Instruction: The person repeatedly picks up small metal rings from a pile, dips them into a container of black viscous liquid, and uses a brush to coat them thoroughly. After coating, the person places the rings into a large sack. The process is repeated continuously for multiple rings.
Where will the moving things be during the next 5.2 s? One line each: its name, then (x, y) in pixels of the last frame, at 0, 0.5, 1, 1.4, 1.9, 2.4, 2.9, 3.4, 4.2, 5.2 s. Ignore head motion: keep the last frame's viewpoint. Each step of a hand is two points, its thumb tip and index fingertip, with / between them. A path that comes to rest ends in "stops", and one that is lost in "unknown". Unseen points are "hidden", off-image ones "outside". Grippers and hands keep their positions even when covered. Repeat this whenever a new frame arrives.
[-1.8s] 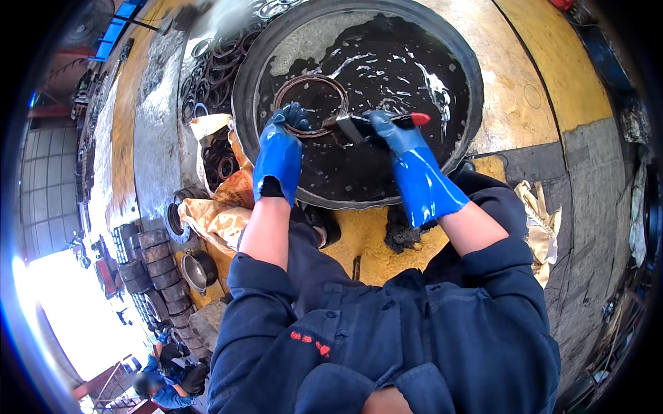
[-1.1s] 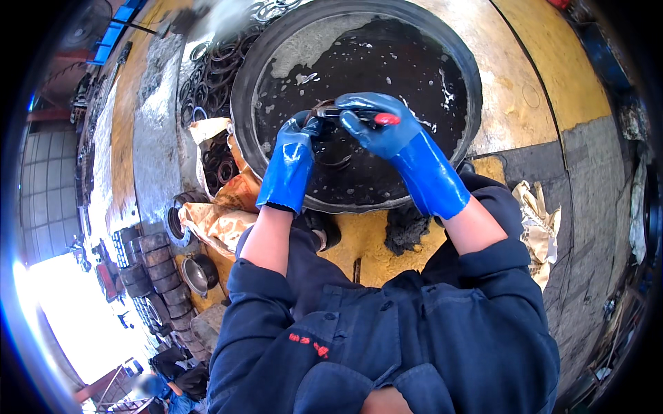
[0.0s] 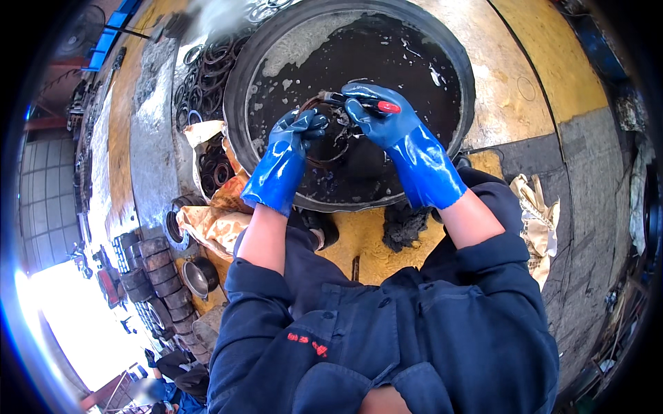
paintbrush with red-tipped black handle: (357, 102) (366, 133) (354, 122) (361, 131) (365, 127) (375, 121) (354, 141) (341, 122) (371, 119) (356, 111)
brownish metal ring: (324, 130) (323, 121) (332, 125) (331, 124) (332, 121) (323, 103) (336, 132) (322, 133) (306, 121) (323, 119)
left hand: (309, 113)/(314, 111) (310, 109)/(313, 106) (326, 113)/(329, 110) (325, 113)/(328, 110) (324, 111)/(328, 109) (278, 101)/(293, 92) (338, 134)/(344, 113) (308, 121)/(309, 110) (292, 111)/(292, 105) (319, 115)/(321, 102)
right hand: (351, 102)/(350, 91) (353, 128)/(357, 133) (352, 121)/(358, 115) (351, 123)/(350, 128) (350, 127)/(353, 129) (354, 112)/(360, 119) (366, 135)/(362, 127) (334, 125)/(325, 111) (366, 119)/(370, 121) (351, 110)/(346, 96)

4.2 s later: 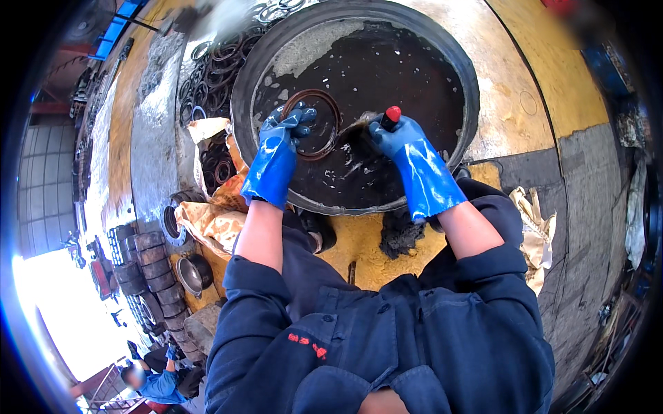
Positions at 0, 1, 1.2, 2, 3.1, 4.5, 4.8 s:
paintbrush with red-tipped black handle: (376, 125) (363, 117) (365, 122) (370, 129) (383, 121) (372, 114) (370, 135)
brownish metal ring: (312, 124) (330, 123) (334, 124) (335, 124) (313, 106) (321, 129) (318, 128)
left hand: (300, 113)/(300, 107) (326, 119)/(328, 106) (332, 119)/(334, 111) (333, 117)/(335, 109) (294, 102)/(297, 92) (311, 115)/(315, 108) (309, 116)/(312, 108)
right hand: (371, 125)/(376, 127) (358, 115)/(355, 102) (361, 126)/(362, 119) (360, 129)/(360, 128) (371, 114)/(374, 118) (364, 115)/(362, 108) (361, 131)/(362, 130)

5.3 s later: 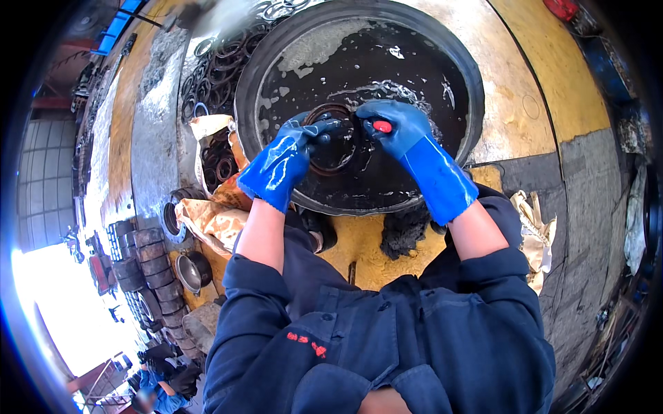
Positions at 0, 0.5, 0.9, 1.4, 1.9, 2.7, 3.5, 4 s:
paintbrush with red-tipped black handle: (371, 125) (375, 122) (380, 131) (377, 125) (373, 120) (361, 133) (379, 130) (363, 141)
brownish metal ring: (331, 139) (327, 130) (326, 126) (332, 124) (339, 122) (337, 123) (324, 103) (349, 134)
left hand: (321, 128)/(327, 113) (318, 117)/(321, 109) (317, 117)/(320, 107) (329, 118)/(330, 103) (336, 118)/(337, 106) (336, 119)/(336, 106) (293, 101)/(299, 89) (340, 135)/(343, 112)
right hand: (368, 125)/(356, 109) (367, 127)/(365, 120) (371, 128)/(371, 127) (368, 124)/(367, 120) (365, 125)/(366, 115) (367, 132)/(355, 114) (368, 115)/(371, 122) (370, 138)/(368, 125)

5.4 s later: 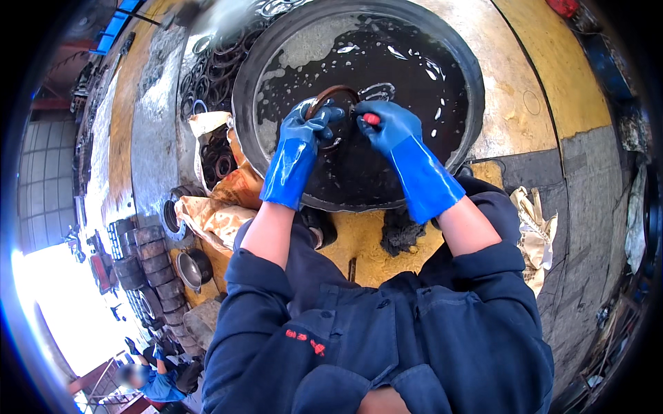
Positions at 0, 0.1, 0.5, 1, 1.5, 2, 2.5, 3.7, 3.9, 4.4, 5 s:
paintbrush with red-tipped black handle: (364, 120) (372, 117) (361, 129) (399, 103) (370, 128) (361, 116) (362, 113) (371, 143) (382, 121) (378, 94) (373, 122)
brownish metal ring: (333, 118) (333, 118) (336, 116) (342, 116) (337, 139) (338, 143) (335, 139) (332, 124) (333, 114) (348, 130) (335, 106)
left hand: (327, 112)/(327, 103) (328, 111)/(329, 102) (329, 110)/(330, 100) (341, 124)/(344, 109) (318, 127)/(323, 125) (329, 137)/(335, 127) (336, 130)/(339, 122) (322, 123)/(332, 122) (310, 130)/(318, 114) (333, 120)/(336, 120) (321, 106)/(322, 106)
right hand: (362, 116)/(360, 107) (363, 121)/(363, 117) (354, 125)/(351, 125) (384, 101)/(387, 91) (363, 123)/(363, 125) (351, 114)/(348, 107) (348, 110)/(346, 104) (363, 142)/(360, 136) (377, 125)/(378, 114) (390, 89)/(391, 95) (363, 115)/(362, 115)

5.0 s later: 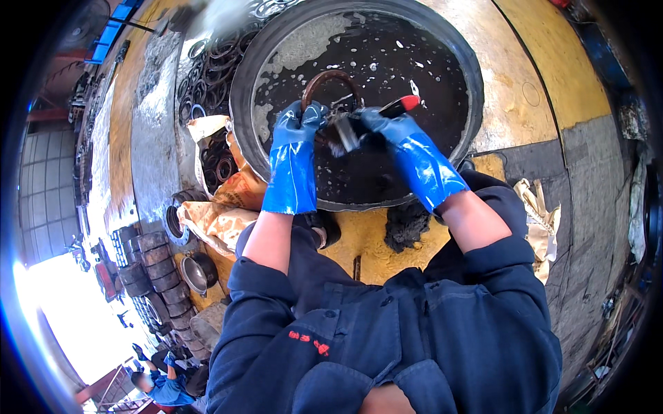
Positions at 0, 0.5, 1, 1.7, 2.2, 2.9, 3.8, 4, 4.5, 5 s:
paintbrush with red-tipped black handle: (371, 120) (360, 135) (373, 122) (401, 130) (401, 152) (406, 138) (397, 149) (392, 146) (378, 158) (371, 166)
brownish metal ring: (333, 106) (344, 120) (341, 106) (320, 108) (187, 137) hidden hidden hidden hidden hidden
crumpled orange-stained white sack: (213, 225) (213, 225) (213, 225) (213, 225) (213, 225) (227, 246) (222, 254) (214, 227) stops
left hand: (318, 106)/(319, 106) (335, 120)/(328, 117) (330, 109)/(326, 104) (296, 104)/(303, 101) (190, 148)/(197, 141) (211, 262)/(206, 259) (200, 253)/(203, 249) (175, 222)/(178, 217) (306, 110)/(273, 93) (295, 107)/(295, 108)
right hand: (361, 113)/(360, 113) (367, 123)/(351, 106) (364, 113)/(361, 120) (394, 128)/(389, 110) (397, 150)/(388, 137) (401, 144)/(397, 130) (390, 152)/(386, 140) (388, 153)/(385, 141) (375, 166)/(379, 160) (372, 172)/(377, 165)

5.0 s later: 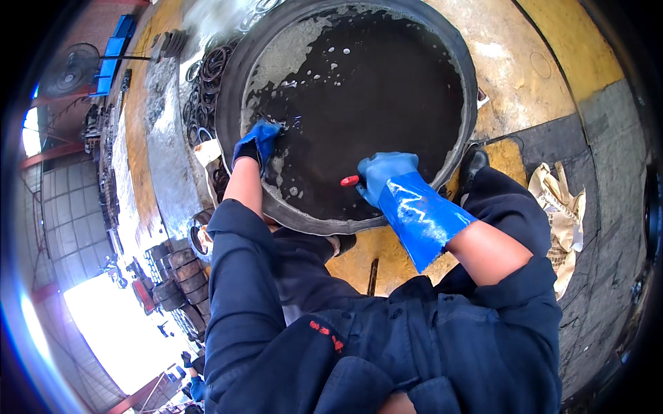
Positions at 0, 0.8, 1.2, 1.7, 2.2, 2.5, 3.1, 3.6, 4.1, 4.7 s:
paintbrush with red-tipped black handle: (364, 179) (369, 153) (373, 144) (328, 137) (358, 104) (359, 101) (333, 127) (366, 134) (362, 128) (384, 89)
brownish metal ring: hidden (323, 179) (326, 175) (322, 172) (332, 154) (335, 146) (325, 146) (321, 141) (305, 137) (329, 140)
left hand: (283, 126)/(285, 125) (311, 151)/(313, 152) (317, 180)/(318, 162) (309, 158)/(311, 148) (313, 155)/(315, 147) (317, 150)/(319, 142) (302, 150)/(310, 145) (291, 146)/(303, 136) (278, 143)/(288, 136) (312, 137)/(319, 138)
right hand: (365, 185)/(371, 176) (370, 173)/(376, 162) (370, 163)/(377, 152) (317, 133)/(311, 127) (342, 107)/(340, 104) (345, 106)/(344, 99) (321, 119)/(322, 123) (362, 140)/(364, 129) (354, 132)/(352, 121) (380, 101)/(380, 104)

